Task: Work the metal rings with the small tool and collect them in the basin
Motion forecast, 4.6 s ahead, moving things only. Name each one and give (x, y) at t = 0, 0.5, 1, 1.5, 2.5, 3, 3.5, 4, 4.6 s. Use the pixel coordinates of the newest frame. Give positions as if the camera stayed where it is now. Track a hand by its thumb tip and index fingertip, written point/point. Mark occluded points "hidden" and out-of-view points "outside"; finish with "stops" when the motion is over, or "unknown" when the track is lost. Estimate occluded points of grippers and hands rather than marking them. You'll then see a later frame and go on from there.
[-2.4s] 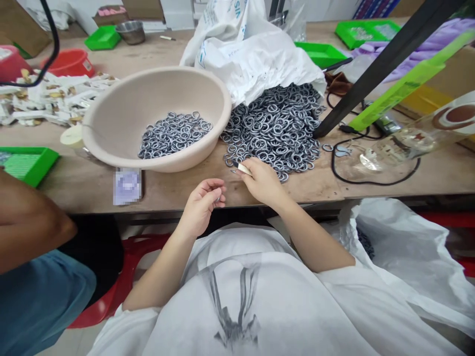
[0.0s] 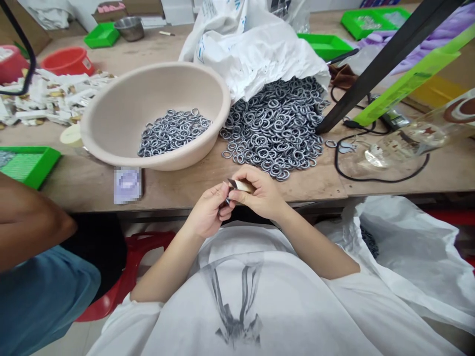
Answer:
small blade tool with pale handle: (240, 185) (236, 194) (226, 158) (246, 169) (237, 169) (245, 153) (244, 175) (244, 188) (247, 184)
handful of metal rings: (226, 197) (228, 193) (219, 198) (217, 196) (231, 204) (215, 195) (226, 180) (226, 193) (227, 195)
left hand: (233, 183)/(230, 198) (232, 179)/(226, 194) (225, 186)/(228, 198) (221, 174)/(223, 186) (234, 187)/(228, 205) (223, 182)/(225, 182) (229, 178)/(228, 186) (230, 177)/(235, 178) (232, 183)/(231, 192)
right hand: (227, 189)/(230, 187) (229, 200)/(241, 204) (224, 163)/(228, 159) (232, 169)/(232, 177) (234, 171)/(242, 183) (242, 157)/(243, 158) (226, 181)/(237, 185) (225, 192)/(233, 191) (231, 186)/(234, 183)

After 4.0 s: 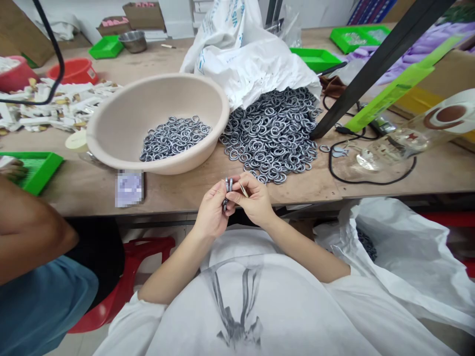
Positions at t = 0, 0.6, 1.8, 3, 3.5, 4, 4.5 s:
small blade tool with pale handle: (243, 190) (247, 186) (240, 189) (243, 189) (236, 196) (238, 192) (229, 150)
handful of metal rings: (226, 195) (227, 197) (225, 201) (225, 200) (225, 198) (220, 204) (211, 199)
left hand: (230, 180)/(234, 181) (233, 186)/(231, 194) (231, 185)/(227, 198) (237, 188)/(234, 197) (232, 185)/(227, 195) (232, 191)/(226, 201) (220, 188)/(221, 186)
right hand: (226, 194)/(233, 194) (232, 188)/(235, 186) (225, 198)/(225, 188) (227, 194)/(227, 193) (232, 199)/(242, 208) (226, 196)/(230, 191) (232, 152)/(234, 150)

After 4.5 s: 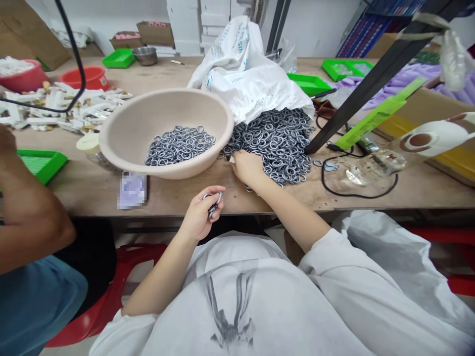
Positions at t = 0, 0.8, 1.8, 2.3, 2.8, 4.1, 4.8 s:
small blade tool with pale handle: (231, 159) (245, 191) (248, 176) (238, 170) (277, 168) (265, 184) (253, 185)
handful of metal rings: (213, 204) (229, 211) (229, 209) hidden hidden hidden hidden
left hand: (223, 194)/(223, 192) (239, 192)/(234, 203) (238, 198)/(230, 208) unknown
right hand: (233, 162)/(235, 160) (233, 193)/(232, 189) (239, 174)/(245, 180) (239, 172)/(241, 171) (272, 166)/(266, 166) (254, 187)/(255, 194) (254, 185)/(257, 200)

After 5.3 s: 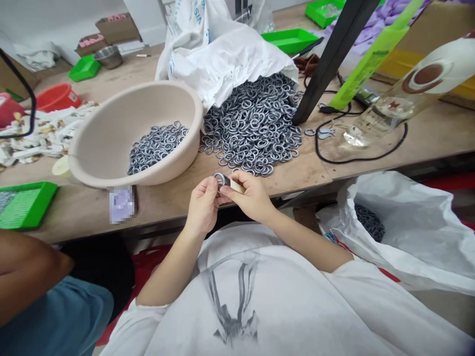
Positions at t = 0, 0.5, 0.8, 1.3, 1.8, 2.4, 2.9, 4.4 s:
small blade tool with pale handle: (234, 184) (236, 183) (239, 180) (237, 178) (234, 193) (233, 172) (239, 173) (231, 181)
handful of metal rings: (220, 180) (225, 181) (225, 182) (224, 186) (226, 188) (219, 192) (212, 204) (222, 190)
left hand: (216, 177)/(222, 184) (214, 179)/(225, 187) (232, 193)/(230, 194) (230, 194)/(231, 197) (230, 196)/(232, 197) (217, 190)/(213, 187) (213, 178)/(216, 190) (226, 185)/(222, 202)
right hand: (220, 187)/(225, 186) (218, 190)/(226, 183) (225, 184)/(230, 181) (230, 183)/(234, 192) (229, 191)/(245, 205) (232, 176)/(234, 173) (222, 174)/(227, 183) (228, 183)/(228, 190)

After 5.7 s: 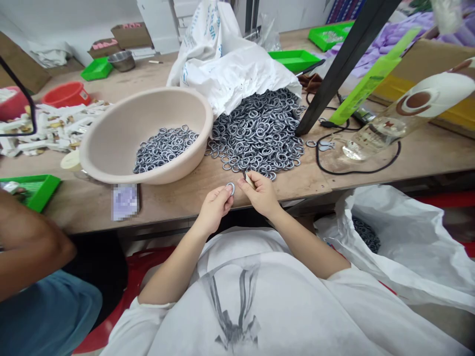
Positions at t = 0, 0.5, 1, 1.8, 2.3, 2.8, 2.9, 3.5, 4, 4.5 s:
small blade tool with pale handle: (248, 180) (246, 181) (240, 188) (232, 194) (241, 173) (225, 170) (225, 169) (234, 183) (228, 195) (236, 171)
handful of metal rings: (230, 189) (227, 183) (231, 186) (224, 186) (227, 195) (210, 200) (207, 200) (221, 195) (220, 195) (219, 198)
left hand: (235, 184)/(230, 201) (231, 181)/(225, 196) (234, 183)/(229, 197) (227, 184)/(220, 199) (229, 190)/(221, 207) (217, 193)/(222, 191) (212, 193)/(215, 188) (221, 183)/(226, 197) (221, 179)/(220, 198) (224, 184)/(224, 203)
right hand: (237, 181)/(243, 188) (236, 184)/(242, 190) (227, 192)/(225, 182) (225, 197)/(234, 200) (234, 176)/(239, 185) (225, 171)/(227, 169) (228, 169)/(228, 168) (220, 185)/(219, 184) (225, 200)/(237, 205) (234, 168)/(241, 178)

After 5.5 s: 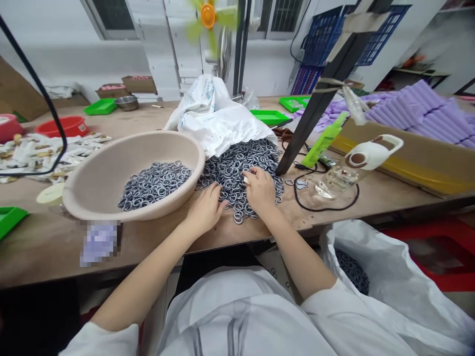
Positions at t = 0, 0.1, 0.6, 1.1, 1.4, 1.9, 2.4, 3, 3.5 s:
small blade tool with pale handle: (246, 179) (247, 176) (240, 184) (244, 182) (247, 183) (252, 181) (259, 180) (244, 217) (238, 232)
metal ring: hidden hidden hidden hidden hidden hidden (217, 182) (226, 219) (227, 232)
left hand: (227, 201)/(224, 189) (234, 202)/(226, 182) (221, 191)/(225, 183) (219, 187)/(223, 182) (218, 185)/(223, 182) (217, 183)/(222, 178) (217, 182)/(223, 177) (225, 217)/(223, 208) (226, 227)/(224, 242)
right hand: (248, 180)/(243, 171) (248, 180)/(243, 167) (244, 185)/(237, 171) (247, 185)/(238, 170) (249, 183)/(239, 169) (253, 179)/(245, 165) (253, 177)/(244, 169) (231, 217)/(230, 211) (224, 243)/(228, 226)

